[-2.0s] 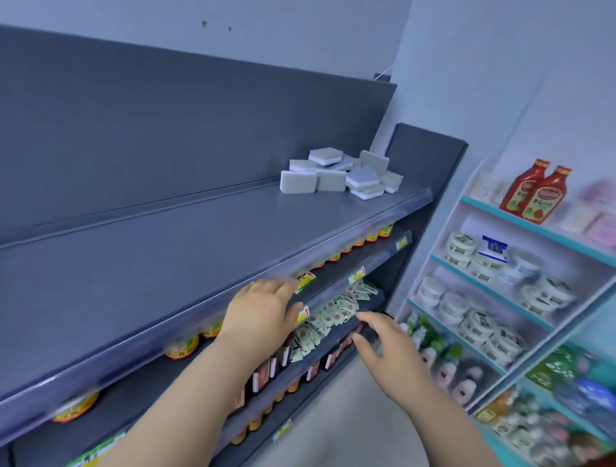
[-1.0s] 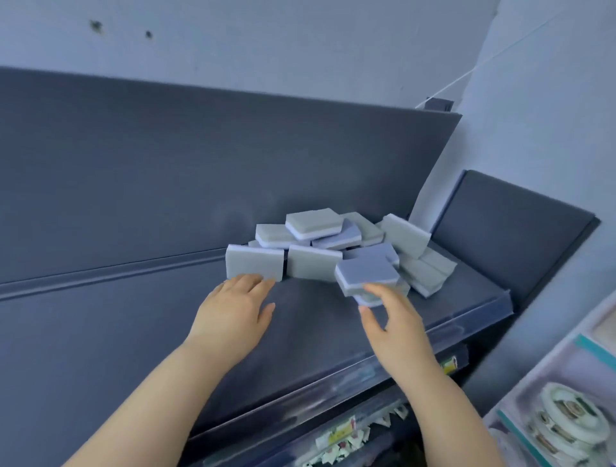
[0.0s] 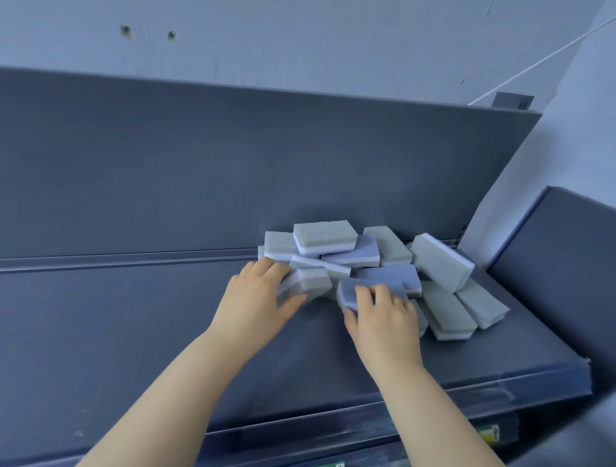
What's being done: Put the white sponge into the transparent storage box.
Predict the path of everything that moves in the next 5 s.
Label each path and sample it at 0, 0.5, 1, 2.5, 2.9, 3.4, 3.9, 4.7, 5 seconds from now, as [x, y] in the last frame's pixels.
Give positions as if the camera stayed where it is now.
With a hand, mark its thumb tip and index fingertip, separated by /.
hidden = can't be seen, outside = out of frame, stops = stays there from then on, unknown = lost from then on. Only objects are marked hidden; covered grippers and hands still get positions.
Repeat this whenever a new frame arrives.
white and grey sponge: [305, 284] [294, 311] [275, 320] [232, 301] [185, 329] outside hidden outside outside
white and grey sponge: [369, 294] [384, 268] [328, 319] [287, 287] [243, 307] outside hidden outside outside
left hand: [300, 293]/[289, 276] [290, 304]/[293, 272] [261, 296]/[264, 271] [206, 279]/[207, 261] [171, 307]/[178, 282] outside unknown
right hand: [353, 314]/[369, 307] [401, 257]/[404, 283] [345, 293]/[348, 271] [284, 271]/[281, 236] [242, 303]/[240, 268] outside unknown

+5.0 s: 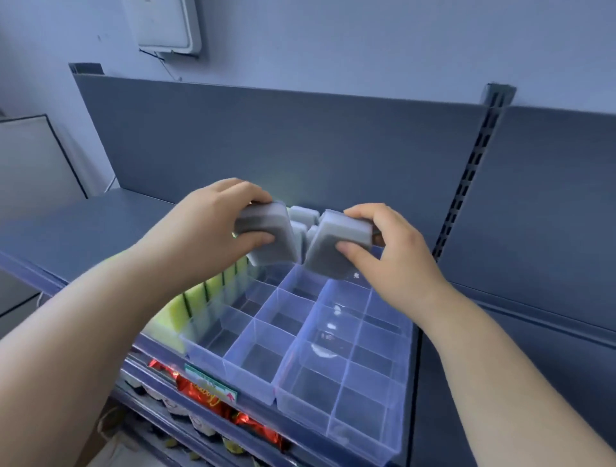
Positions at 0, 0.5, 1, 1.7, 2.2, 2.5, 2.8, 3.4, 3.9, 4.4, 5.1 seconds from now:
white and grey sponge: [269, 234] [263, 240] [268, 259] stops
white and grey sponge: [338, 245] [313, 253] [309, 264] [310, 276] stops
left hand: [267, 232]/[271, 200] [265, 231]/[280, 207] [272, 253]/[288, 238] [273, 261]/[287, 247] [272, 254]/[296, 228] [257, 245]/[281, 223] [237, 275]/[264, 243] outside outside outside unknown
right hand: [340, 243]/[342, 215] [308, 241]/[313, 219] [300, 251]/[307, 229] [299, 263]/[306, 244] [291, 262]/[301, 224] [274, 260]/[282, 223] [255, 287]/[268, 237] outside unknown

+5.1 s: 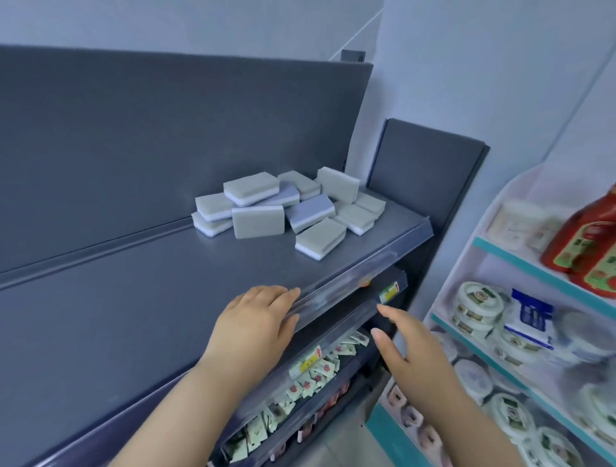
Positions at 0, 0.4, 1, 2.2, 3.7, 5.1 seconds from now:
white and grey sponge: [321, 238] [321, 238] [325, 232] [297, 231] hidden hidden
white and grey sponge: [310, 212] [310, 212] [310, 210] [327, 216] outside hidden
left hand: [293, 319]/[293, 300] [313, 285]/[311, 263] [326, 232]/[310, 211] [321, 241]/[291, 230] unknown
right hand: [373, 327]/[371, 299] [362, 259]/[356, 238] [334, 214]/[321, 195] [337, 213]/[333, 193] unknown

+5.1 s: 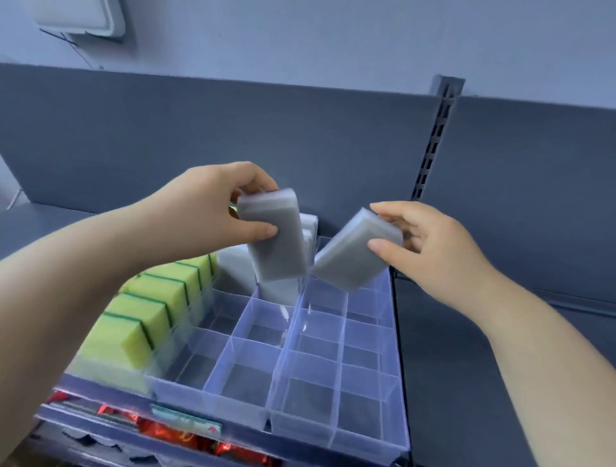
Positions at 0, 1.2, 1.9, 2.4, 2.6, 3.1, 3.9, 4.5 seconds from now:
white and grey sponge: [275, 235] [196, 283] [212, 304] [212, 303] [217, 306] [217, 306] hidden hidden
white and grey sponge: [356, 250] [270, 295] [272, 313] [269, 312] [270, 313] [270, 313] hidden hidden
left hand: [277, 230]/[279, 199] [208, 279]/[226, 245] [219, 303]/[236, 272] [223, 298]/[235, 264] [232, 288]/[245, 253] outside/[437, 446] outside outside
right hand: [369, 241]/[367, 206] [255, 280]/[251, 248] [252, 304]/[251, 272] [252, 299]/[255, 259] [256, 302]/[260, 258] outside/[482, 444] unknown

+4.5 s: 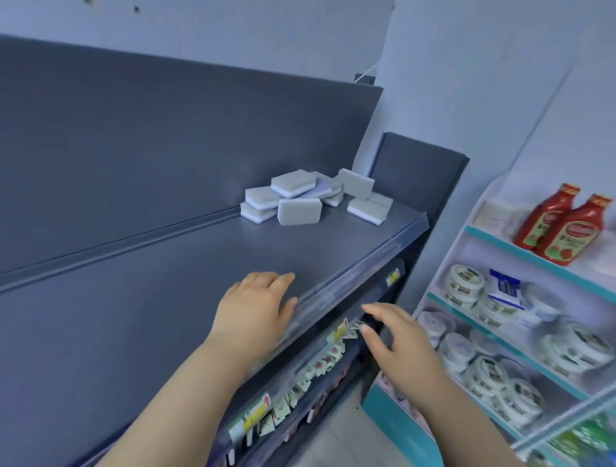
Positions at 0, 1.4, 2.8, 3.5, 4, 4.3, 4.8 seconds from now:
white and grey sponge: [263, 197] [275, 188] [298, 193] [293, 207] [182, 312] outside hidden
white and grey sponge: [294, 183] [307, 174] [328, 174] [314, 191] [222, 261] [33, 422] outside
left hand: [293, 295]/[291, 268] [281, 200]/[263, 186] [300, 195]/[272, 171] [290, 205]/[279, 186] [182, 314]/[160, 278] outside unknown
right hand: [361, 324]/[358, 301] [311, 186]/[312, 172] [335, 191]/[333, 171] [320, 201]/[324, 181] [240, 269]/[236, 237] [71, 410]/[37, 356] outside

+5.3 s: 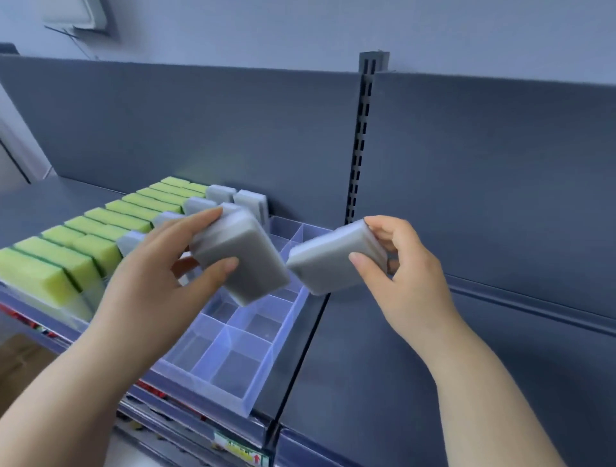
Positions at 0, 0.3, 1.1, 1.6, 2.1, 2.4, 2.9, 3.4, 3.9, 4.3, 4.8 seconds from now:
white and grey sponge: [240, 254] [136, 217] [31, 247] [69, 276] [87, 292] [83, 293] [104, 299] [85, 299] [85, 299] hidden hidden
white and grey sponge: [337, 257] [278, 236] [132, 271] [116, 290] [117, 289] [123, 297] [143, 314] [146, 310] [146, 310] [146, 310] hidden
left hand: [232, 262]/[229, 210] [148, 224]/[121, 173] [31, 248]/[61, 208] [85, 279]/[84, 246] [94, 293]/[121, 256] [91, 295]/[118, 258] [86, 325]/[115, 280] [67, 300]/[103, 272] outside outside outside
right hand: [354, 254]/[360, 220] [289, 239]/[295, 203] [102, 265]/[121, 219] [88, 281]/[110, 236] [83, 275]/[103, 242] [86, 286]/[108, 254] [123, 297]/[121, 262] [91, 293]/[94, 245] outside unknown

